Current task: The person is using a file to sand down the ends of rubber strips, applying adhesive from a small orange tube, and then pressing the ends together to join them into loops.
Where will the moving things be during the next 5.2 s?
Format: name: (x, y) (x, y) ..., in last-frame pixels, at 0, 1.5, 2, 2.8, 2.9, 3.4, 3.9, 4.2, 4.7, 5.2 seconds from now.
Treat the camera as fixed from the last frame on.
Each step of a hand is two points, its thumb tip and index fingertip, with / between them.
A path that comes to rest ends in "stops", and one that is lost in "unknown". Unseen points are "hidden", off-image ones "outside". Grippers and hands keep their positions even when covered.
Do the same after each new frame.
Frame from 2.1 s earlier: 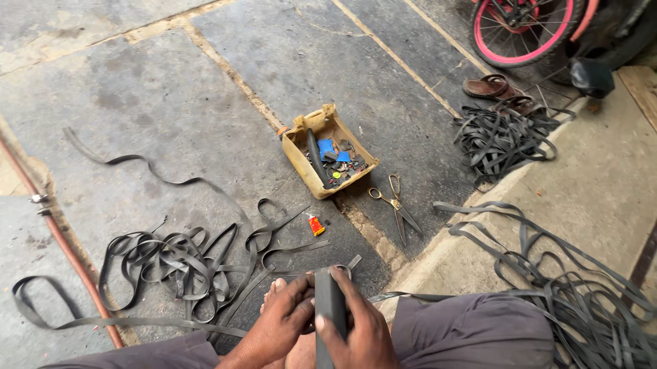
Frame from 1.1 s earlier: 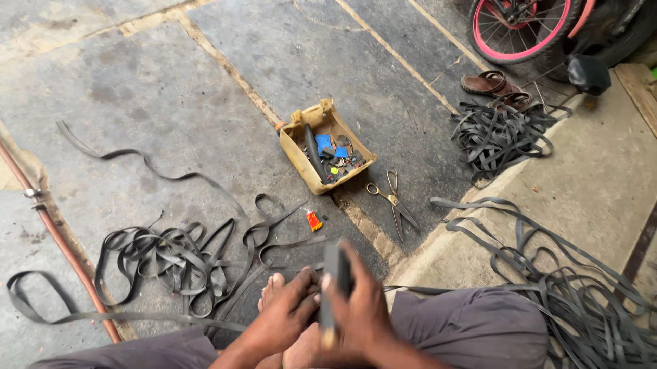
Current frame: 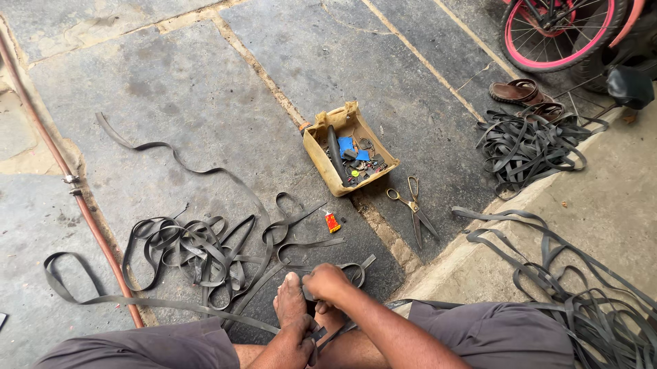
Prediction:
small orange adhesive tube: (332, 221) (332, 221) (332, 221) (332, 221) (330, 218) (336, 232) (334, 247) (329, 255) (311, 267) (308, 272)
long grey rubber strip: (411, 301) (404, 296) (400, 294) (365, 295) (362, 296) (358, 286) (360, 294) (394, 293) (387, 294) (385, 296)
left hand: (301, 283)/(299, 280) (316, 295)/(313, 265) (318, 296)/(318, 282) (309, 300)/(310, 306) (310, 302)/(311, 307) (306, 285)/(305, 284) (302, 279)/(307, 280) (298, 282)/(300, 287) (301, 290)/(304, 298) (301, 292)/(303, 300)
right hand: (308, 279)/(313, 289) (322, 291)/(324, 286) (322, 291)/(325, 290) (336, 235)/(325, 221) (336, 237)/(325, 224) (335, 237)/(341, 226) (337, 250)/(340, 246) (332, 258)/(333, 254) (313, 265)/(317, 266) (309, 270)/(316, 270)

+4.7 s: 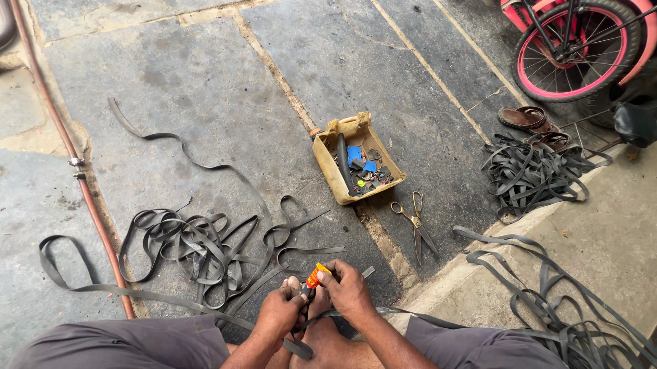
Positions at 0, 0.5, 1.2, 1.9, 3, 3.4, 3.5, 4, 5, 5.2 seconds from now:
small orange adhesive tube: (317, 275) (315, 280) (316, 275) (323, 271) (336, 234) stops
right hand: (319, 273)/(323, 274) (315, 277)/(321, 278) (318, 274)/(324, 272) (325, 268)/(331, 267) (331, 308)/(308, 290) (329, 303)/(310, 288) (328, 303)/(309, 289) (329, 303)/(308, 287) (332, 301)/(310, 286) (330, 298)/(313, 284)

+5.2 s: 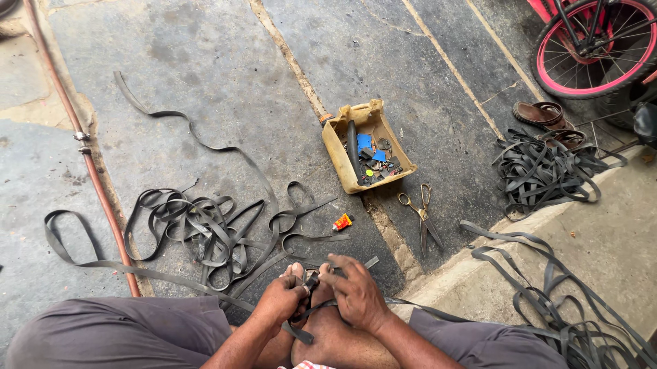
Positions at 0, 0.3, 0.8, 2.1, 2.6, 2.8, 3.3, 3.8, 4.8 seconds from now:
left hand: (306, 290)/(308, 294) (307, 290)/(309, 295) (304, 290)/(307, 294) (307, 285)/(312, 288) (308, 286)/(311, 290) (306, 283)/(307, 287) (306, 279)/(308, 282) (287, 253)/(286, 250) (299, 258)/(297, 252)
right hand: (334, 286)/(318, 272) (333, 284)/(318, 273) (333, 289)/(314, 274) (334, 294)/(313, 276) (341, 293)/(323, 282) (356, 283)/(340, 269) (338, 300)/(332, 282) (298, 305)/(292, 276) (296, 294)/(294, 262)

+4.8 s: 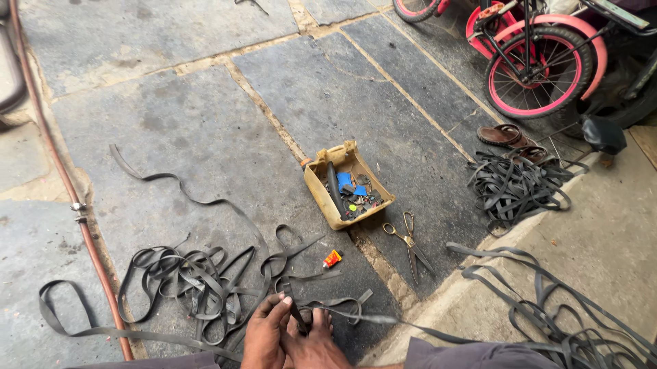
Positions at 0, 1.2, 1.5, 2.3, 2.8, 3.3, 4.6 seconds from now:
long grey rubber strip: (154, 337) (151, 337) (152, 335) (146, 338) (136, 332) (143, 333) (135, 338)
long grey rubber strip: (390, 320) (389, 321) (387, 319) (390, 313) (393, 319) (431, 336) (425, 335)
left hand: (284, 302)/(281, 297) (274, 300)/(272, 295) (279, 300)/(277, 295) (311, 321)/(309, 316) (315, 338)/(308, 329) (314, 326)/(301, 312) (302, 346)/(304, 326)
right hand: (283, 341)/(278, 307) (281, 352)/(275, 316) (281, 363)/(284, 331) (321, 320)/(311, 309) (323, 336)/(316, 322) (358, 363)/(346, 358) (346, 347)/(342, 336)

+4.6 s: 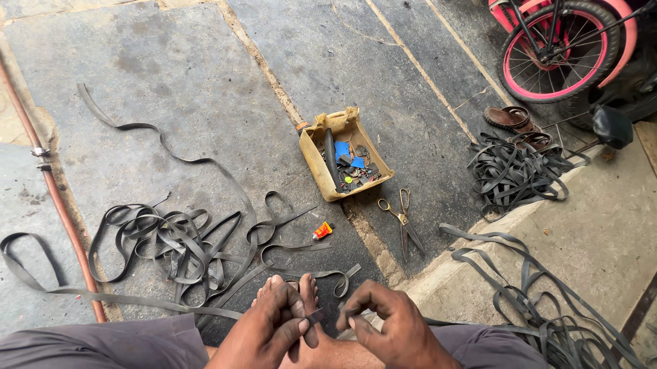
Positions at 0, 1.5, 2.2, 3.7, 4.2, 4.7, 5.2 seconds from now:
brass-handled scissors: (402, 219) (402, 219) (402, 219) (417, 219) (362, 227) (311, 283) (299, 290)
long grey rubber strip: (128, 300) (135, 293) (137, 295) (147, 289) (143, 292) (124, 300) (122, 297)
long grey rubber strip: (433, 322) (400, 302) (365, 296) (391, 269) (409, 285) (375, 279) (373, 277)
left hand: (304, 320)/(307, 300) (306, 321)/(304, 325) (292, 311)/(288, 321) (294, 285)/(290, 279) (292, 285)/(293, 273) (277, 296)/(277, 277) (279, 296)/(274, 278)
right hand: (350, 325)/(347, 315) (318, 321)/(330, 313) (366, 308)/(371, 298) (408, 229)/(407, 236) (362, 247)/(360, 244) (313, 297)/(322, 293) (304, 302)/(314, 297)

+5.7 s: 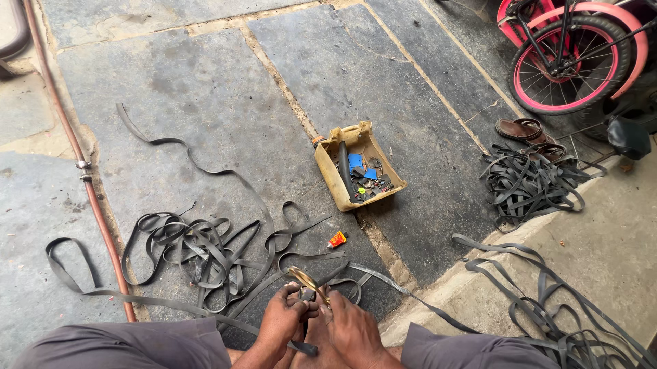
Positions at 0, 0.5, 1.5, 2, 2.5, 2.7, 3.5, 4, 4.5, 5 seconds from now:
right hand: (326, 312)/(333, 297) (326, 312)/(333, 302) (341, 316)/(341, 302) (342, 311)/(344, 305) (344, 311)/(345, 302) (342, 314)/(344, 304) (337, 314)/(338, 308) (339, 315)/(340, 301) (343, 316)/(345, 309) (345, 314)/(348, 304)

